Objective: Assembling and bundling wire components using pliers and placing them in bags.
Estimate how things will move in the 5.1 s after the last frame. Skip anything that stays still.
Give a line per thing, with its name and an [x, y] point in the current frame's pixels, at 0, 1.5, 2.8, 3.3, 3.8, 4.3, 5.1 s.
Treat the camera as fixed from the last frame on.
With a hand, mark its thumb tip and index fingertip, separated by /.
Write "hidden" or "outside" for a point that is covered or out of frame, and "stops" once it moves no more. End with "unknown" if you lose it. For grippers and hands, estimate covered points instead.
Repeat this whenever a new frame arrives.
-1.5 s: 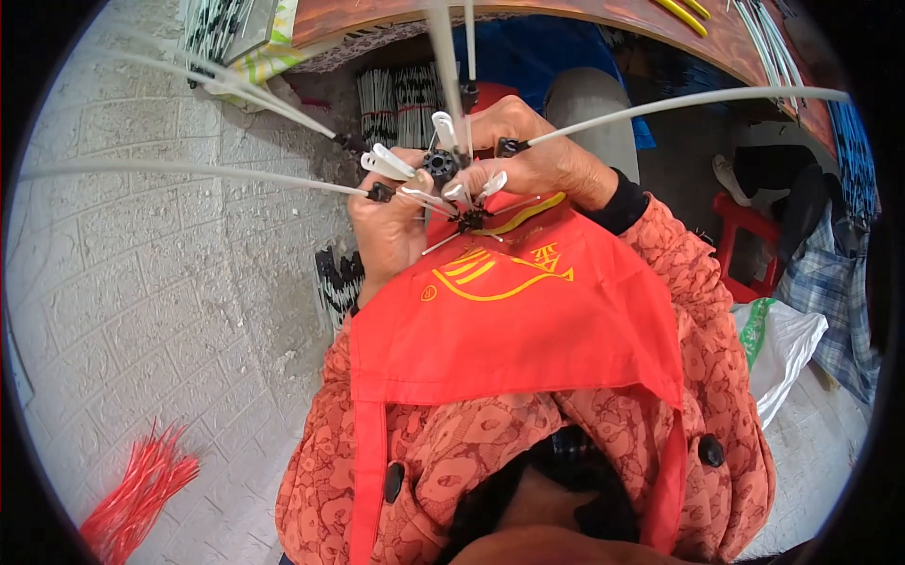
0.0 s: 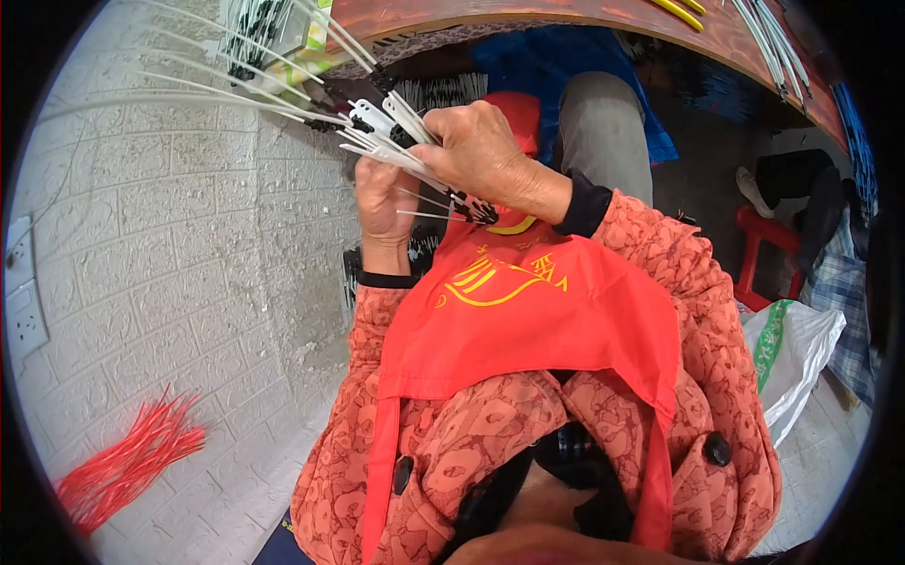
white umbrella frame with black hub: [396, 144] [374, 175] [351, 164] [371, 177] [376, 171] [389, 201] [391, 225]
yellow-handled pliers: [676, 10] [676, 10] [598, 12] [485, 162] [473, 153] [499, 162] [496, 207]
left hand: [397, 159]/[397, 128] [340, 168]/[396, 157] [336, 165]/[381, 110] [348, 173]/[403, 125] [342, 169]/[411, 133] [362, 189]/[428, 157] [374, 230]/[427, 184]
right hand: [413, 149]/[438, 144] [398, 156]/[411, 159] outside [495, 174]/[474, 143] [489, 155]/[457, 118] [497, 156]/[472, 134] [498, 228]/[472, 190]

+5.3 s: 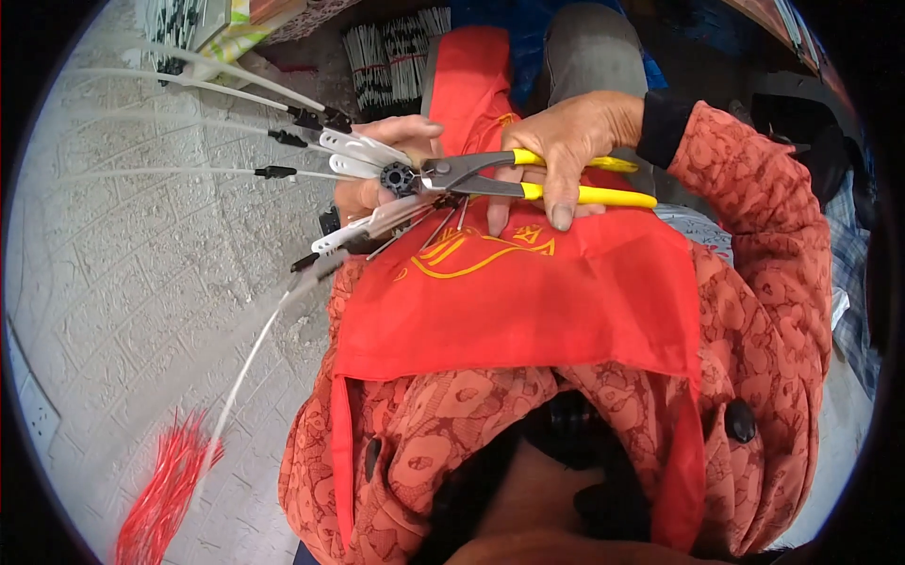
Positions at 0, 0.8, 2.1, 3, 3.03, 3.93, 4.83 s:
white umbrella frame with black hub: [389, 181] [389, 175] [401, 179] [392, 159] [389, 161] [378, 144] [378, 156]
yellow-handled pliers: [523, 177] [520, 179] [529, 150] [525, 118] [521, 119] [504, 125] [515, 116]
left hand: [379, 201]/[434, 129] [379, 190]/[436, 147] [399, 196]/[449, 124] [389, 165]/[432, 104] [381, 159]/[422, 102] [359, 151]/[410, 89] [364, 157]/[423, 114]
right hand: [549, 233]/[516, 207] [549, 220]/[503, 180] [551, 163]/[508, 146] [542, 169]/[514, 161] [538, 169]/[512, 158] [516, 121]/[503, 102] [505, 100]/[509, 94]

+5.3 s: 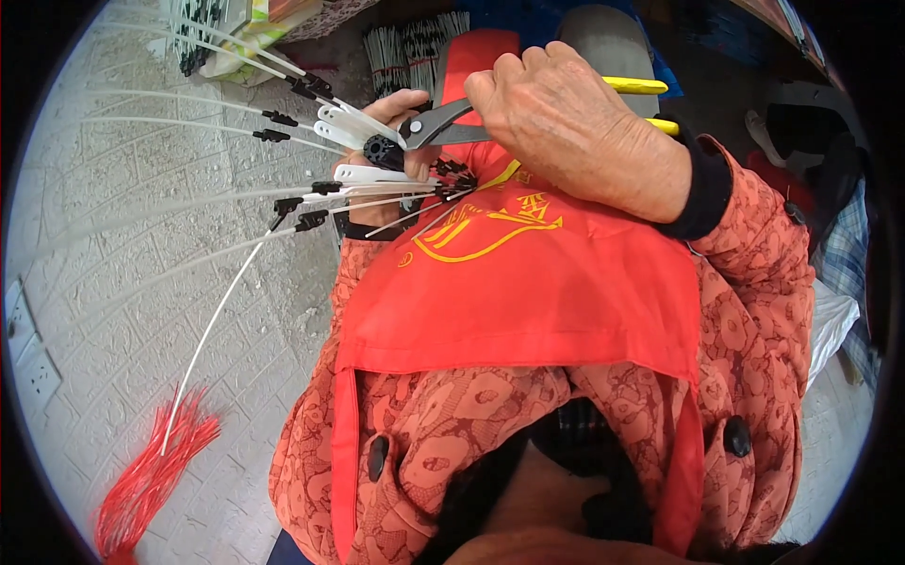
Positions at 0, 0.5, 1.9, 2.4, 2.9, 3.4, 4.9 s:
white umbrella frame with black hub: [375, 155] [381, 152] [322, 94] [350, 49] [345, 31] outside outside
yellow-handled pliers: [516, 116] [516, 114] outside outside outside stops
left hand: [341, 163]/[417, 98] [367, 150]/[421, 99] [311, 91]/[354, 53] [341, 34]/[349, 22] [306, 12]/outside outside outside
right hand: [509, 105]/[513, 99] [516, 103]/[517, 97] outside unknown

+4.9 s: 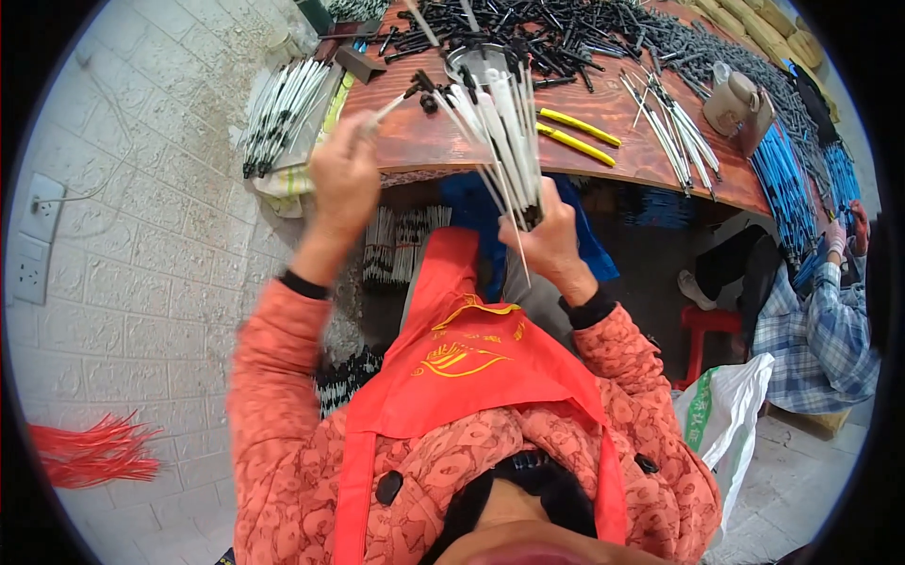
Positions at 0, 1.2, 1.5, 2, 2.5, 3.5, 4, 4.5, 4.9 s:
white umbrella frame with black hub: [498, 134] [453, 182] [374, 201] [252, 205] [229, 130] [237, 153] [242, 150] hidden hidden
left hand: [377, 135]/[379, 118] [416, 209]/[458, 186] [418, 233]/[430, 206] [241, 211]/[260, 177] [246, 92]/[239, 93] [254, 99]/[233, 100] [246, 114]/[234, 99] [234, 182]/[225, 177] [230, 174]/[229, 181]
right hand: [507, 218]/[521, 186] [456, 245]/[456, 219] [424, 247]/[432, 222] [384, 233]/[365, 177] [531, 279]/[528, 271] [520, 266]/[517, 262] [519, 277]/[513, 270] [516, 279]/[511, 275] [579, 246]/[580, 246]

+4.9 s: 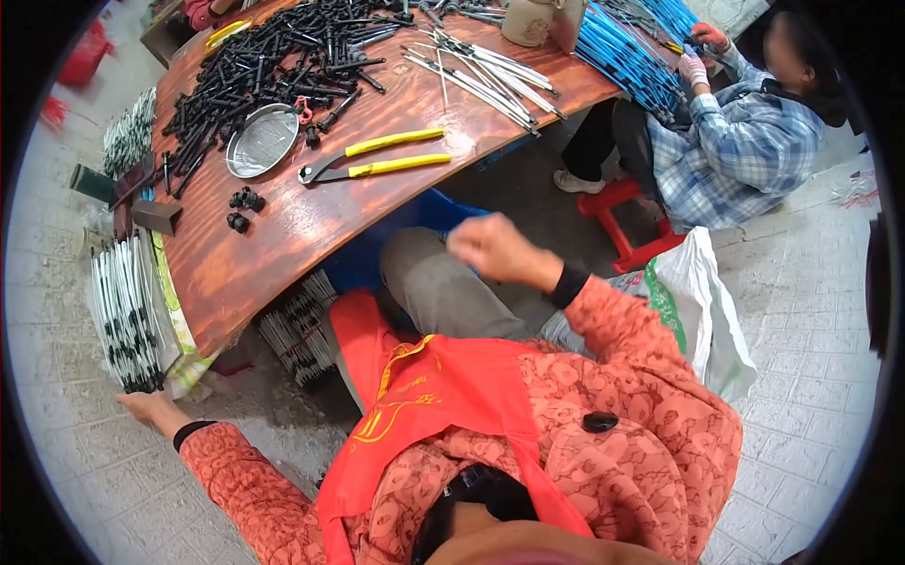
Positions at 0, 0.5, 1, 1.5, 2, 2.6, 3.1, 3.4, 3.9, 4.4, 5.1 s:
white folding umbrella ribs: [502, 64] [502, 64] [468, 63] outside [266, 100] [242, 245] [254, 253] [198, 305] [223, 255] [262, 234] [236, 226]
white folding umbrella ribs: hidden hidden hidden hidden hidden [530, 78] [530, 78] [497, 64] [490, 42] [484, 69] [325, 290]
left hand: [131, 395]/[135, 400] [267, 377]/[255, 371] [341, 335]/[333, 324] [321, 254]/[318, 242] [159, 189]/[185, 83] [119, 281]/[131, 258] [186, 296]/[181, 242] [118, 332]/[104, 287] [148, 249]/[147, 208] [233, 185]/[238, 164] [182, 177]/[192, 171]
right hand: [457, 248]/[457, 245] [447, 69]/[457, 63] [479, 49]/[484, 45] [518, 2]/outside [533, 94]/[534, 49] [318, 251]/[316, 243] [344, 255]/[346, 250] [495, 55]/[508, 52] [501, 47]/[513, 45] [509, 96]/[523, 87] [359, 286]/[355, 270]

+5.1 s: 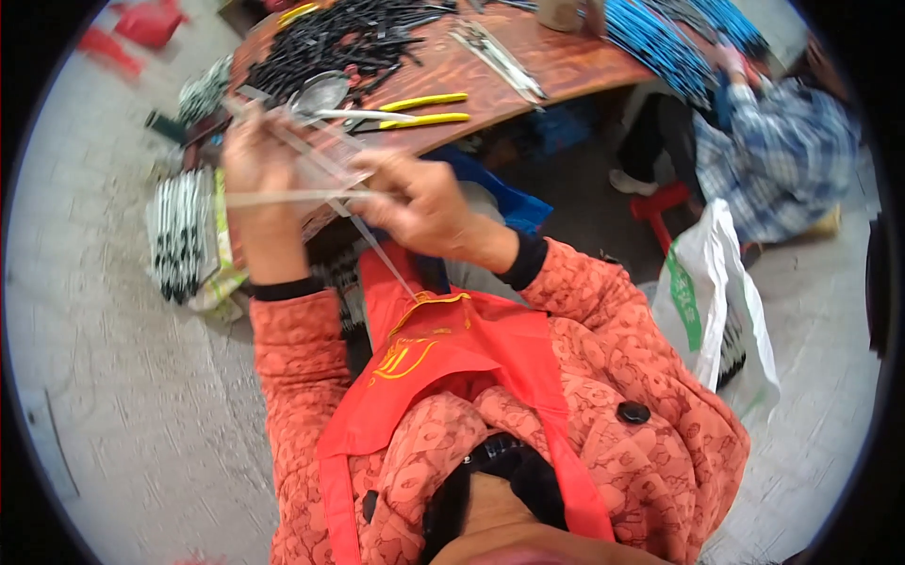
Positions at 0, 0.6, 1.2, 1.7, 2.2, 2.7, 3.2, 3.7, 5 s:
white folding umbrella ribs: [290, 148] [264, 183] [206, 232] [266, 157] [289, 157] [295, 151] [272, 173] [238, 165] [286, 153]
white folding umbrella ribs: [328, 162] [304, 206] hidden hidden hidden hidden hidden hidden hidden
white folding umbrella ribs: [502, 56] [502, 56] [513, 69] [514, 6] [349, 131] [334, 148] hidden hidden hidden
white folding umbrella ribs: hidden hidden [511, 75] [511, 75] [511, 75] [511, 75] [517, 75] [526, 32] hidden
left hand: [254, 106]/[263, 104] [195, 188]/[206, 172] [103, 273]/[110, 228] [205, 124]/[218, 104] [276, 111]/[281, 100] [273, 112]/[289, 89] [163, 240]/[180, 191] [169, 154]/[190, 115] [271, 129]/[280, 91]
right hand: [374, 202]/[371, 185] [404, 258]/[395, 255] [521, 57]/[531, 57] [536, 11]/[532, 24] [366, 147]/[360, 160] [349, 168]/[342, 175] [530, 71]/[540, 71] [552, 27]/[549, 19] [360, 183]/[353, 158]

